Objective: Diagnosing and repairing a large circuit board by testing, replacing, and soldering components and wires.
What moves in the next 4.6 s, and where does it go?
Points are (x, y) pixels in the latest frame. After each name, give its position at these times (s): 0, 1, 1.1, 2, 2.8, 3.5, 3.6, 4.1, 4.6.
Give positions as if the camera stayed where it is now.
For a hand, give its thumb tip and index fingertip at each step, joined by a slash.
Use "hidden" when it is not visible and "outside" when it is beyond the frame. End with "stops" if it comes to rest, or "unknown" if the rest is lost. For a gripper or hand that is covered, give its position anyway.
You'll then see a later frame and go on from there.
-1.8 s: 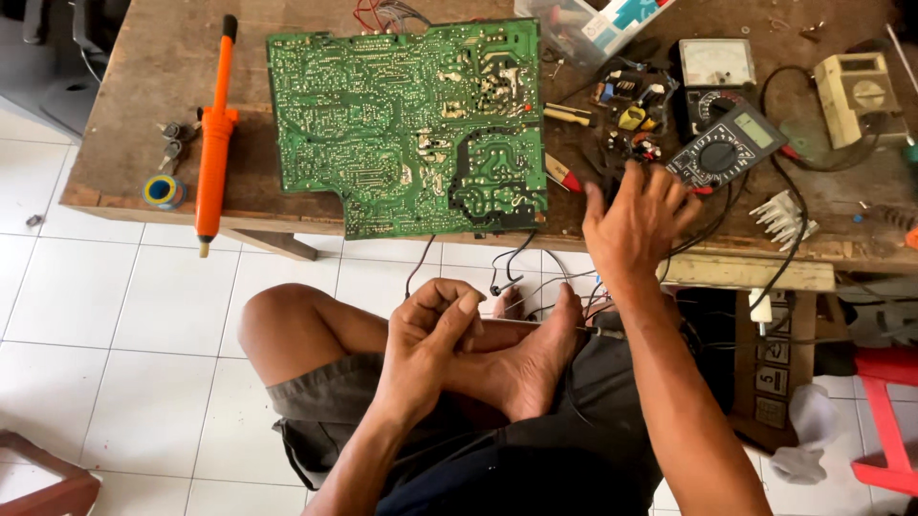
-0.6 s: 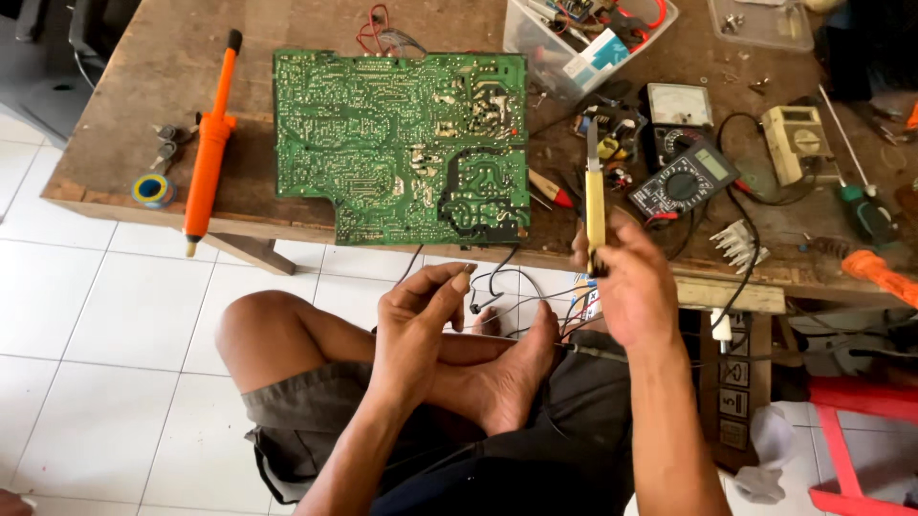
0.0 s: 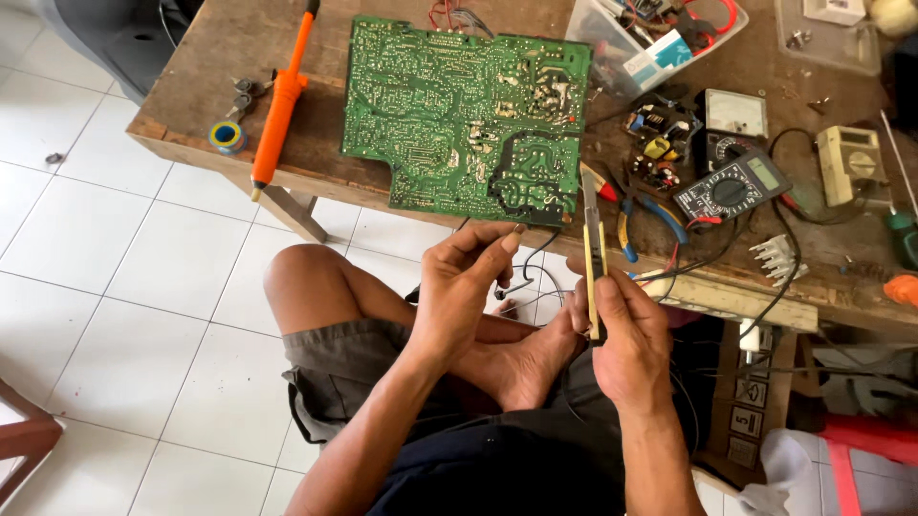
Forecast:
yellow utility knife: (592, 258) (592, 330) (576, 305) (596, 292) (584, 297) (606, 311) (599, 306) (603, 315) (575, 310)
small electronic component with wire leads: (521, 229) (549, 246) (552, 254) (564, 275) (560, 275) (546, 255) (543, 255) (545, 256) (549, 271)
left hand: (515, 237)/(518, 226) (535, 253)/(539, 241) (546, 266)/(542, 249) (552, 288)/(554, 268) (552, 289)/(554, 269) (537, 271)/(535, 254) (533, 271)/(531, 253) (534, 272)/(533, 254) (539, 279)/(541, 264)
right hand: (603, 280)/(574, 255) (598, 307)/(563, 293) (586, 300)/(555, 303) (603, 298)/(590, 284) (577, 300)/(578, 277) (605, 282)/(590, 280) (579, 311)/(583, 265) (605, 319)/(598, 292) (574, 311)/(554, 289)

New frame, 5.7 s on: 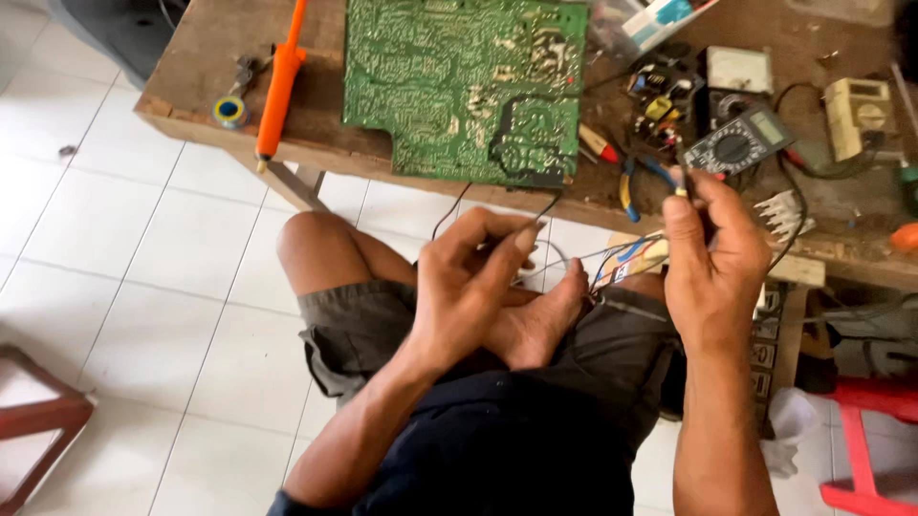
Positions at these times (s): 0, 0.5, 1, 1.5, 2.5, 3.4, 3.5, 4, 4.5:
yellow utility knife: (683, 193) (582, 240) (581, 96) (495, 16) (448, 17) (469, 6) (463, 3) (472, 18) (462, 29)
small electronic component with wire leads: (539, 224) (524, 186) (512, 156) (522, 81) (496, 79) (504, 86) (503, 82) (507, 85) hidden
left hand: (528, 237)/(533, 231) (549, 234)/(548, 224) (506, 166)/(507, 158) (516, 83)/(518, 81) (491, 83)/(492, 78) (498, 92)/(502, 86) (496, 89)/(499, 81) (500, 94)/(502, 92) (494, 95)/(487, 95)
right hand: (678, 199)/(678, 173) (574, 254)/(569, 212) (598, 149)/(605, 118) (531, 97)/(531, 69) (509, 100)/(506, 76) (541, 89)/(532, 77) (533, 93)/(530, 75) (531, 102)/(533, 87) (513, 110)/(517, 95)

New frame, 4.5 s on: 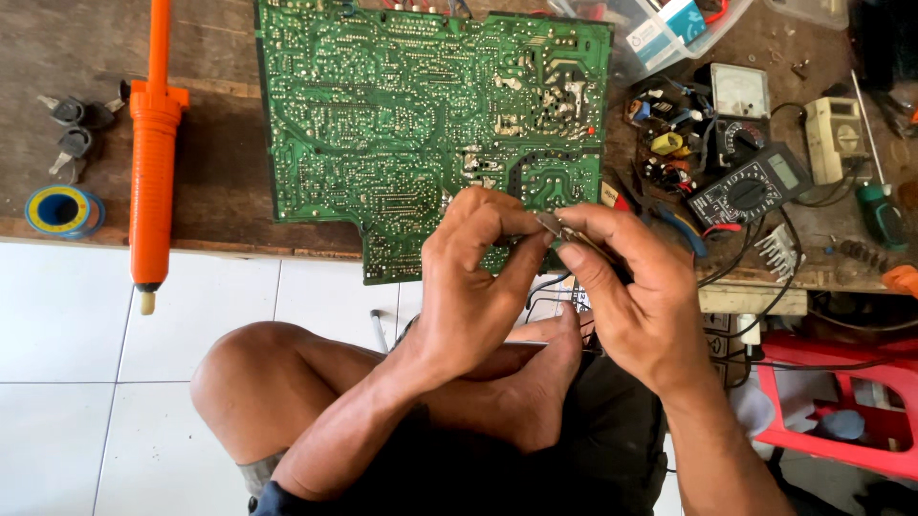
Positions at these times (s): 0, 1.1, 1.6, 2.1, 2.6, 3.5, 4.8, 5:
yellow utility knife: (577, 239) (632, 288) (600, 275) (642, 124) (618, 149) stops
blue and yellow handled pliers: (663, 219) (663, 219) (663, 219) (663, 219) (649, 233) (619, 279) (613, 284) (613, 288)
small electronic component with wire leads: hidden (560, 216) (576, 235) (566, 218) (576, 220) (570, 223) (570, 235) (571, 239)
left hand: (541, 232)/(535, 237) (554, 230)/(553, 221) (566, 246)/(565, 256) (552, 225)/(565, 220) (562, 227)/(573, 220) (565, 232)/(574, 232) (563, 238)/(572, 245) (562, 241)/(570, 250)
right hand: (567, 249)/(565, 219) (628, 253)/(609, 218) (600, 260)/(584, 231) (632, 144)/(649, 94) (633, 250)/(671, 208) (589, 277)/(608, 237) (576, 268)/(595, 260) (584, 270)/(599, 264)

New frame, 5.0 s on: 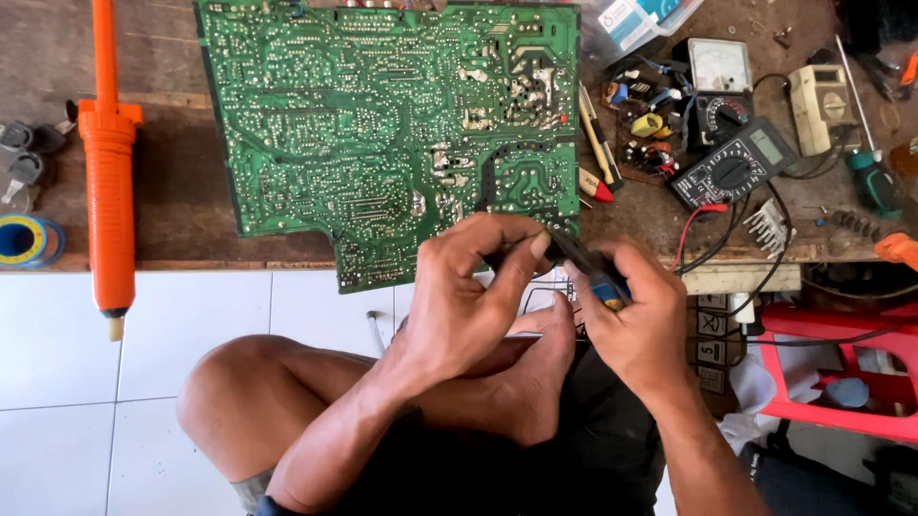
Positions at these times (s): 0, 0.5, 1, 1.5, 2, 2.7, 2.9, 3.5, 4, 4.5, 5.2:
blue and yellow handled pliers: (600, 278) (594, 280) (605, 279) (606, 276) (602, 275) (634, 221) (627, 205) stops
small electronic component with wire leads: (548, 234) (546, 234) (548, 235) (557, 233) (556, 236) (559, 220) (528, 190) (241, 123) (544, 226) stops
left hand: (539, 236)/(547, 245) (535, 235)/(550, 243) (534, 235)/(553, 260) (545, 243)/(562, 238) (545, 246)/(561, 244) (536, 239)/(560, 221) (508, 217)/(529, 190) (229, 127)/(237, 138) (533, 228)/(525, 237) stops
right hand: (568, 262)/(584, 254) (565, 266)/(573, 260) (576, 256)/(592, 252) (582, 260)/(595, 252) (578, 257)/(591, 254) (614, 220)/(651, 198) (608, 211)/(642, 189) (609, 225)/(619, 204) (544, 257)/(558, 214) (540, 262)/(558, 227) (539, 258)/(557, 228)

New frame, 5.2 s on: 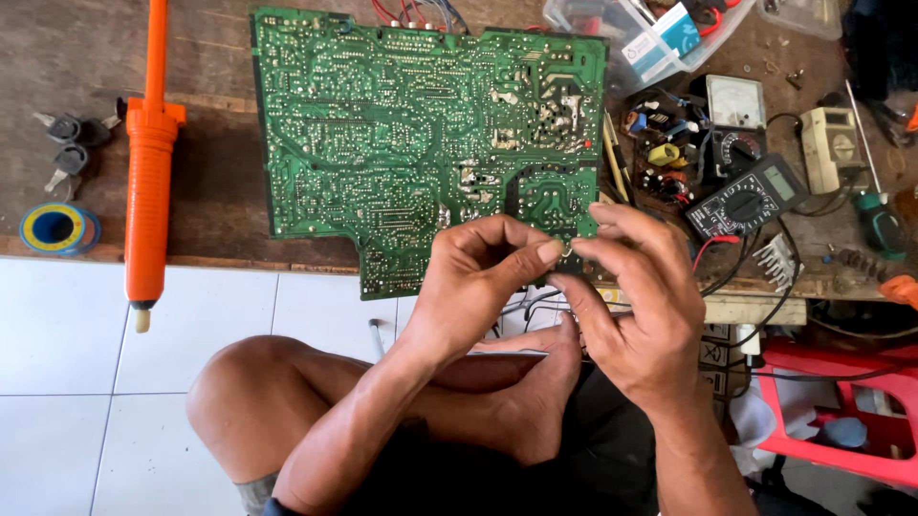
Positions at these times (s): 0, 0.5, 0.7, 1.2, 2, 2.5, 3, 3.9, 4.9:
small electronic component with wire leads: (565, 247) (556, 234) (559, 237) (565, 248) (472, 158) (495, 158) (503, 156) (510, 158) hidden
left hand: (554, 249)/(549, 255) (548, 243)/(546, 237) (549, 247)/(550, 239) (553, 252)/(555, 248) (462, 161)/(465, 158) (490, 161)/(493, 158) (497, 162)/(499, 156) (506, 163)/(500, 164) (485, 166)/(493, 171)
right hand: (559, 271)/(579, 243) (568, 270)/(593, 224) (567, 277)/(578, 252) (565, 273)/(569, 256) (608, 198)/(630, 177) (615, 200)/(639, 180) (619, 204)/(641, 187) stops

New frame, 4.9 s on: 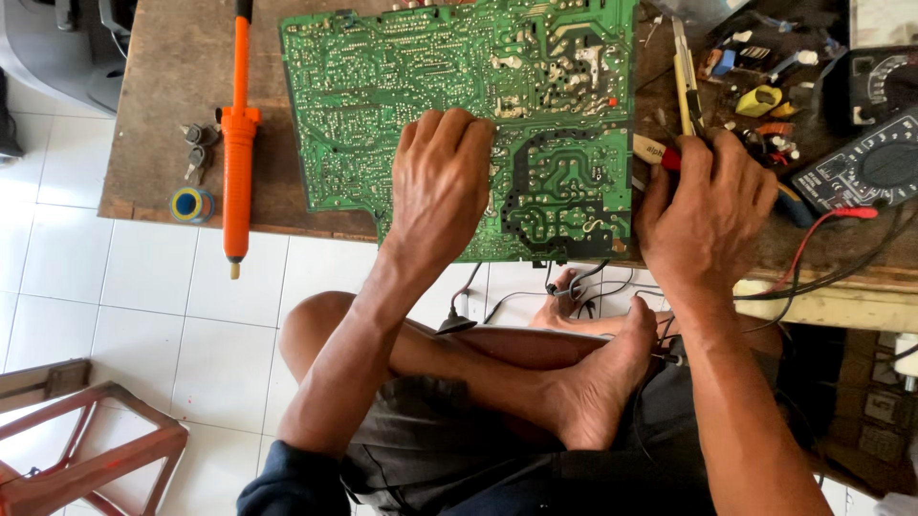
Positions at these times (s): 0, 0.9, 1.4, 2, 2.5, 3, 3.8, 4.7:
small electronic component with wire leads: hidden hidden (461, 137) (476, 130) (479, 127) (479, 127) (479, 127) hidden
left hand: (470, 137)/(482, 141) (470, 135)/(484, 130) (452, 137)/(453, 135) (471, 131)/(473, 125) (471, 129)/(474, 125) (471, 129)/(474, 126) (472, 132)/(475, 125) (485, 132)/(481, 137)

